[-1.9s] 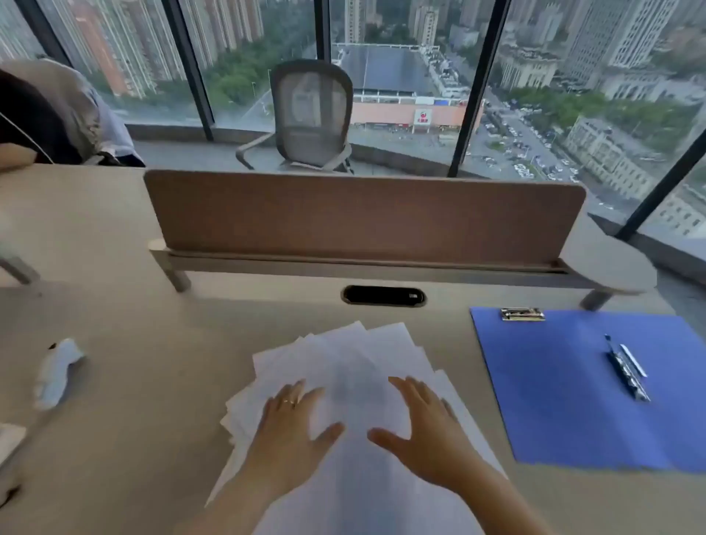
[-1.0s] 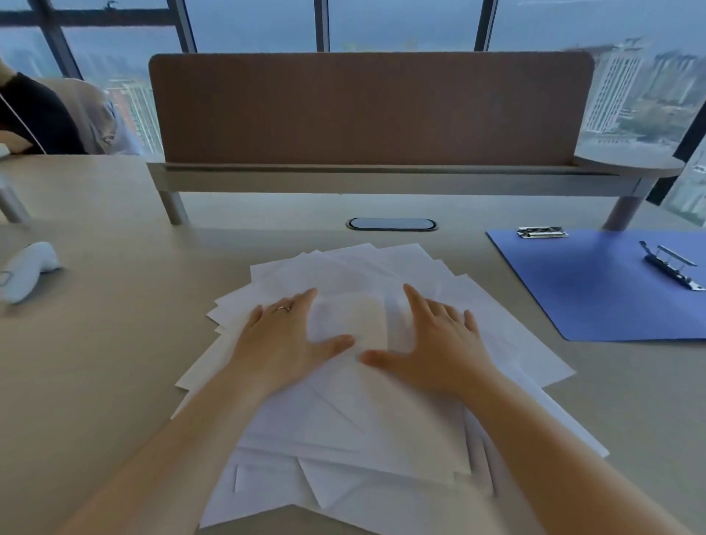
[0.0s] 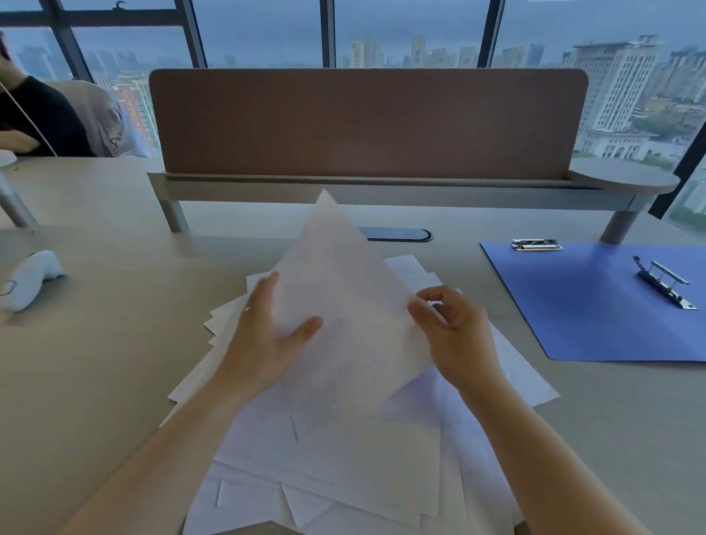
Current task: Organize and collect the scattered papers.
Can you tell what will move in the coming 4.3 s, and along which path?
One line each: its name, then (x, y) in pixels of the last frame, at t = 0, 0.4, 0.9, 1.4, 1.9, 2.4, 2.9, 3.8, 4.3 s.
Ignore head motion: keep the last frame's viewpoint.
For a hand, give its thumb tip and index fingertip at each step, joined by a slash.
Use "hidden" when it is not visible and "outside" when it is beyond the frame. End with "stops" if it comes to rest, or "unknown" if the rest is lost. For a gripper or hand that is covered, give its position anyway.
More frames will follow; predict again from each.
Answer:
stack of white paper sheets: (344, 309) (318, 294) (281, 266) (320, 292) (315, 295) (304, 290) (298, 272) (343, 374) (289, 277)
left hand: (319, 316)/(281, 272) (276, 312)/(271, 292) (252, 311)/(260, 310) (264, 301)/(267, 300) (259, 296)/(265, 295) (256, 298)/(254, 298) (255, 298)/(266, 311) (302, 335)/(290, 307) (259, 304)/(273, 305)
right hand: (414, 304)/(410, 312) (401, 314)/(397, 318) (356, 390)/(408, 308) (417, 340)/(412, 347) (409, 343)/(398, 321) (422, 302)/(406, 309) (361, 387)/(415, 305) (393, 362)/(408, 305) (368, 360)/(421, 299)

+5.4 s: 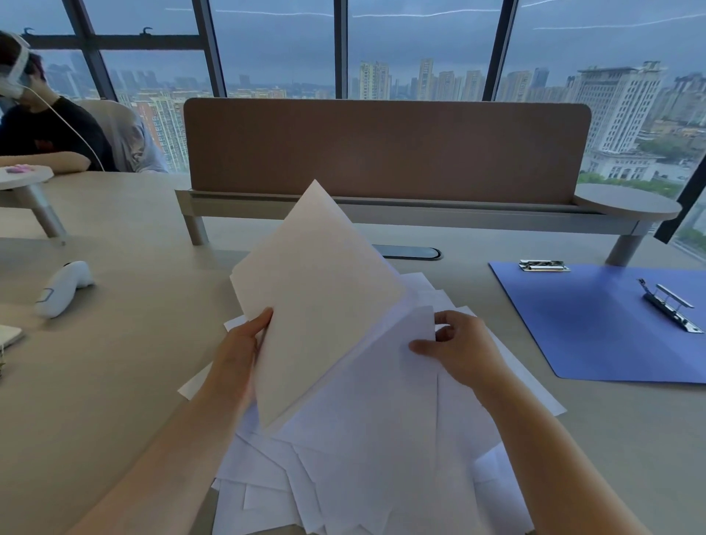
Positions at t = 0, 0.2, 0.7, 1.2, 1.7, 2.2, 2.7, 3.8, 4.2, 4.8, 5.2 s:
stack of white paper sheets: (314, 292) (305, 288) (330, 314) (330, 300) (303, 295) (314, 303) (308, 299) (332, 323) (335, 313) (333, 314) (349, 270)
left hand: (276, 311)/(291, 311) (267, 308)/(287, 314) (275, 306)/(277, 301) (272, 302)/(273, 289) (273, 315)/(272, 330) (272, 318)/(285, 325) (264, 318)/(277, 323) (276, 316)/(280, 311) (276, 312)/(282, 300) (273, 303)/(273, 290) (288, 266)/(256, 226)
right hand: (411, 345)/(421, 328) (427, 328)/(436, 342) (443, 327)/(439, 324) (418, 334)/(402, 315) (421, 326)/(436, 317) (424, 346)/(433, 363) (412, 356)/(435, 364) (457, 309)/(449, 322) (451, 302)/(441, 309) (418, 333)/(402, 325) (413, 314)/(403, 306)

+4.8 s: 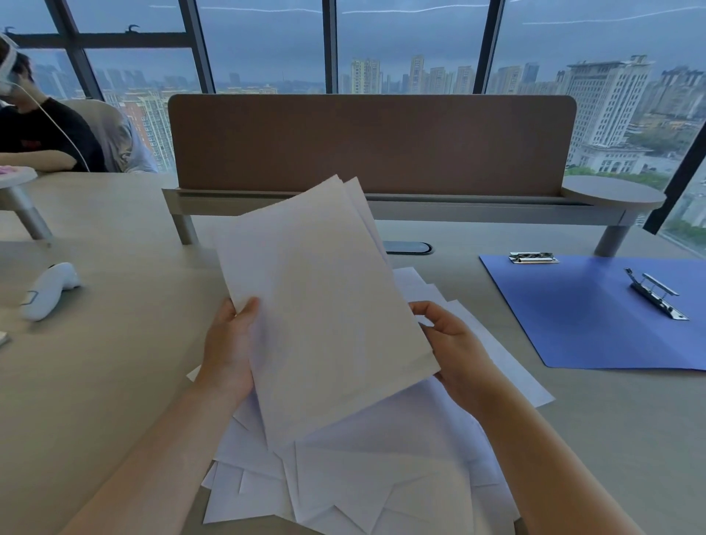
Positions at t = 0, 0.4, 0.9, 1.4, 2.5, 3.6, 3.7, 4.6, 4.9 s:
stack of white paper sheets: (322, 309) (336, 264) (360, 261) (254, 262) (361, 327) (277, 272) (283, 271) (275, 259) (271, 258)
loose pile of white paper: (370, 447) (370, 447) (370, 447) (370, 447) (370, 447) (370, 447) (370, 447) (359, 405) (361, 387)
left hand: (262, 299)/(262, 286) (274, 261)/(241, 222) (316, 303)/(324, 298) (261, 312)/(265, 308) (315, 325)/(314, 309) (265, 319)/(272, 312) (269, 317)/(275, 312) (257, 301)/(266, 304) (256, 303)/(264, 302)
right hand: (407, 326)/(392, 318) (402, 307)/(392, 299) (401, 318)/(395, 319) (428, 308)/(445, 309) (431, 314)/(416, 305) (361, 388)/(413, 327) (358, 392)/(409, 336) (408, 353)/(406, 354) (426, 344)/(427, 354)

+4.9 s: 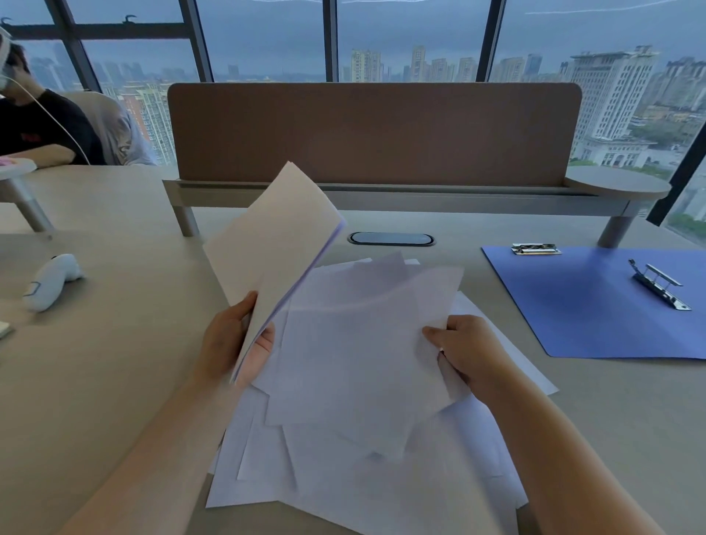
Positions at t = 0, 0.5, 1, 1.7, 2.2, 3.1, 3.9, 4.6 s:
stack of white paper sheets: (274, 248) (286, 262) (315, 271) (294, 260) (338, 294) (366, 242) (290, 260) (328, 285)
loose pile of white paper: (364, 375) (362, 392) (366, 398) (373, 392) (371, 442) stops
left hand: (258, 293)/(267, 292) (268, 298)/(271, 301) (284, 300)/(290, 302) (269, 286)/(276, 293) (285, 300)/(296, 296) (312, 265)/(269, 216) (286, 295)/(298, 301) (291, 293)/(292, 283)
right hand: (428, 334)/(429, 344) (422, 338)/(428, 351) (424, 330)/(444, 349) (421, 339)/(430, 350) (421, 330)/(406, 301) (416, 286)/(419, 265) (419, 299)/(419, 307) (430, 316)/(414, 320)

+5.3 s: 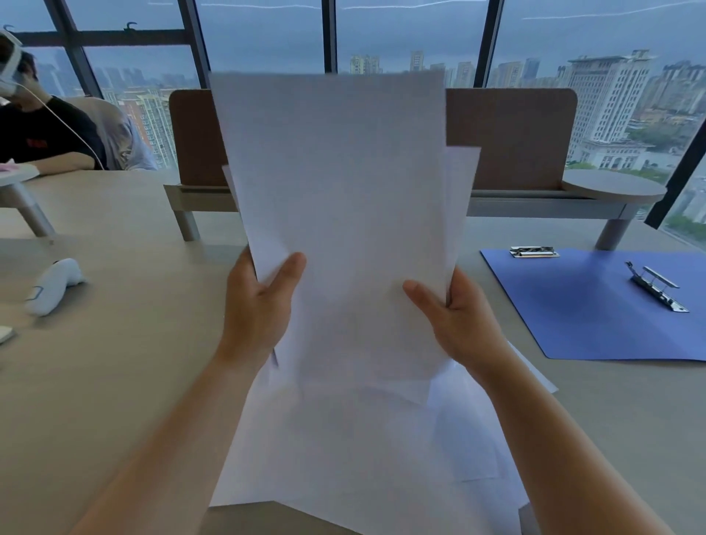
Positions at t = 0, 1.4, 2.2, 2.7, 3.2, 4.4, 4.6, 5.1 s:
stack of white paper sheets: (347, 232) (271, 233) (278, 247) (329, 281) (349, 301) (338, 277) (318, 271) (352, 322)
left hand: (299, 254)/(294, 230) (274, 283)/(283, 287) (283, 295)/(286, 295) (297, 296)/(297, 292) (315, 311)/(305, 283) (303, 309)/(301, 296) (278, 296)/(282, 291) (296, 304)/(308, 306)
right hand: (408, 280)/(405, 268) (425, 293)/(402, 327) (355, 363)/(384, 326) (437, 313)/(420, 312) (418, 322)/(400, 308) (408, 340)/(403, 327) (418, 325)/(416, 318) (417, 316)/(414, 320)

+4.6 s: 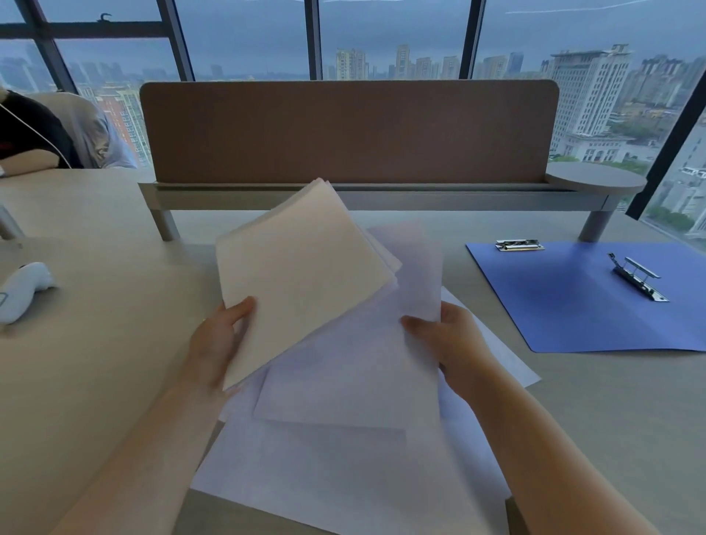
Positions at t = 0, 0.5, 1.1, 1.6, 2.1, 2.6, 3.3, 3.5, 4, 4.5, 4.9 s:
stack of white paper sheets: (300, 270) (336, 321) (342, 337) (314, 328) (323, 336) (316, 198) (340, 242) (334, 242) (234, 252) (252, 255) (259, 245)
loose pile of white paper: (359, 441) (359, 441) (359, 441) (359, 441) (359, 441) (359, 441) (359, 441) (359, 441) (360, 389) (365, 390) (371, 390)
left hand: (259, 297)/(263, 292) (278, 305)/(290, 306) (289, 316)/(262, 275) (277, 314)/(287, 321) (277, 330)/(284, 312) (256, 240)/(242, 218) (301, 279)/(303, 275) (297, 281)/(302, 284) (249, 299)/(260, 286) (261, 296)/(270, 300) (261, 290)/(263, 302)
right hand: (403, 323)/(401, 316) (402, 314)/(399, 318) (419, 296)/(409, 320) (336, 372)/(310, 349) (315, 403)/(308, 350) (400, 229)/(400, 234) (378, 300)/(385, 289) (380, 296)/(381, 293) (366, 368)/(406, 322) (368, 363)/(419, 340) (369, 383)/(420, 350)

